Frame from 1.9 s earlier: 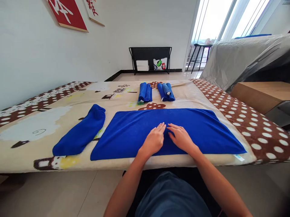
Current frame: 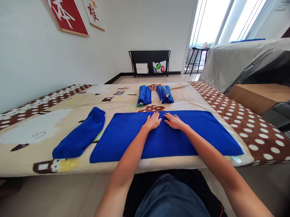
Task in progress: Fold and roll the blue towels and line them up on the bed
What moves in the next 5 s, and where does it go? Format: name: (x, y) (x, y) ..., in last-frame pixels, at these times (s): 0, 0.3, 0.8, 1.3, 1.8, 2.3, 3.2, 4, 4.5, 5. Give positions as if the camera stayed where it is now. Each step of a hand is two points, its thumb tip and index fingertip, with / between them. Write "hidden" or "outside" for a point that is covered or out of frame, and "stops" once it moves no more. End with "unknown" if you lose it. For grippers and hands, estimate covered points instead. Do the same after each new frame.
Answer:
left hand: (160, 118)/(158, 113) (147, 117)/(145, 112) (130, 116)/(128, 112) (143, 116)/(142, 112) (144, 120)/(143, 114) (130, 136)/(129, 127) (136, 120)/(134, 114) (130, 117)/(127, 113) (157, 119)/(158, 113) (165, 111)/(163, 110)
right hand: (165, 120)/(164, 115) (180, 116)/(180, 111) (193, 114)/(196, 110) (182, 115)/(181, 111) (188, 119)/(184, 114) (204, 129)/(201, 122) (188, 118)/(187, 113) (189, 114)/(189, 111) (173, 127)/(171, 120) (177, 169)/(171, 163)

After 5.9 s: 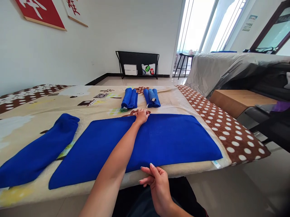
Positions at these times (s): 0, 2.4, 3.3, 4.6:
blue microfiber towel: (144, 140) (133, 105) (148, 138) (149, 144)
left hand: (151, 114)/(149, 114) (64, 52)/(54, 46) (104, 172)/(108, 174) (121, 167)/(127, 152)
right hand: (151, 166)/(148, 170) (185, 57)/(189, 62) (185, 157)/(184, 159) (170, 159)/(166, 147)

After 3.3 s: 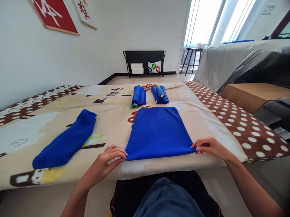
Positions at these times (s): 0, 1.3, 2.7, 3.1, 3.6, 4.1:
blue microfiber towel: (159, 131) (160, 138) stops
left hand: (122, 159)/(126, 161) (136, 157)/(141, 144) (148, 115)/(148, 110) (144, 116)/(142, 112) (153, 117)/(153, 112) (150, 119)/(150, 113)
right hand: (198, 149)/(196, 152) (182, 151)/(178, 140) (167, 114)/(168, 109) (170, 115)/(171, 111) (155, 118)/(155, 113) (164, 117)/(165, 111)

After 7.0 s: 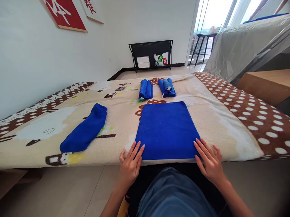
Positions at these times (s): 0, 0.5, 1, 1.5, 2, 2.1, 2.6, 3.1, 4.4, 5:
left hand: (139, 157)/(144, 146) (160, 153)/(162, 140) (136, 161)/(143, 151) (131, 160)/(136, 157) (131, 159)/(135, 156) (131, 157)/(135, 155) (135, 149)/(136, 147) (137, 152)/(139, 150) (153, 161)/(158, 147) (137, 152)/(142, 147)
right hand: (197, 156)/(195, 144) (171, 155)/(169, 142) (199, 159)/(194, 148) (206, 156)/(201, 152) (207, 156)/(202, 153) (207, 155)/(203, 152) (201, 146)/(204, 147) (202, 153)/(199, 148) (173, 162)/(169, 149) (200, 152)/(198, 146)

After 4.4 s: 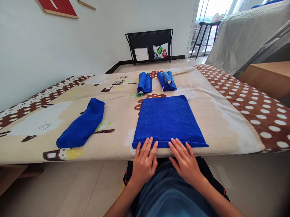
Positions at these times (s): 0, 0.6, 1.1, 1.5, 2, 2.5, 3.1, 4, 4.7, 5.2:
left hand: (153, 155)/(158, 142) (137, 147)/(142, 142) (131, 151)/(136, 147) (136, 144)/(138, 139) (142, 148)/(146, 140) (142, 146)/(145, 135) (151, 144)/(153, 133) (140, 143)/(144, 133) (138, 142)/(143, 136) (138, 140)/(143, 135)
right hand: (174, 157)/(170, 144) (201, 146)/(199, 141) (208, 147)/(206, 144) (200, 138)/(201, 136) (197, 144)/(194, 136) (192, 143)/(189, 133) (182, 143)/(179, 132) (194, 141)/(193, 129) (199, 138)/(196, 133) (199, 136)/(194, 132)

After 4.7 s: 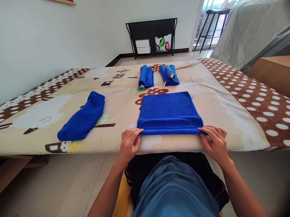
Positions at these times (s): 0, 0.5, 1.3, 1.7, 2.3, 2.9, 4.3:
left hand: (139, 137)/(144, 131) (139, 135)/(144, 130) (166, 138)/(170, 127) (139, 132)/(142, 124) (140, 128)/(142, 122) (141, 139)/(149, 132) (153, 137)/(158, 127)
right hand: (202, 134)/(198, 129) (201, 133)/(197, 128) (171, 137)/(167, 128) (196, 129)/(194, 122) (191, 126)/(191, 118) (202, 135)/(195, 129) (178, 135)/(177, 126)

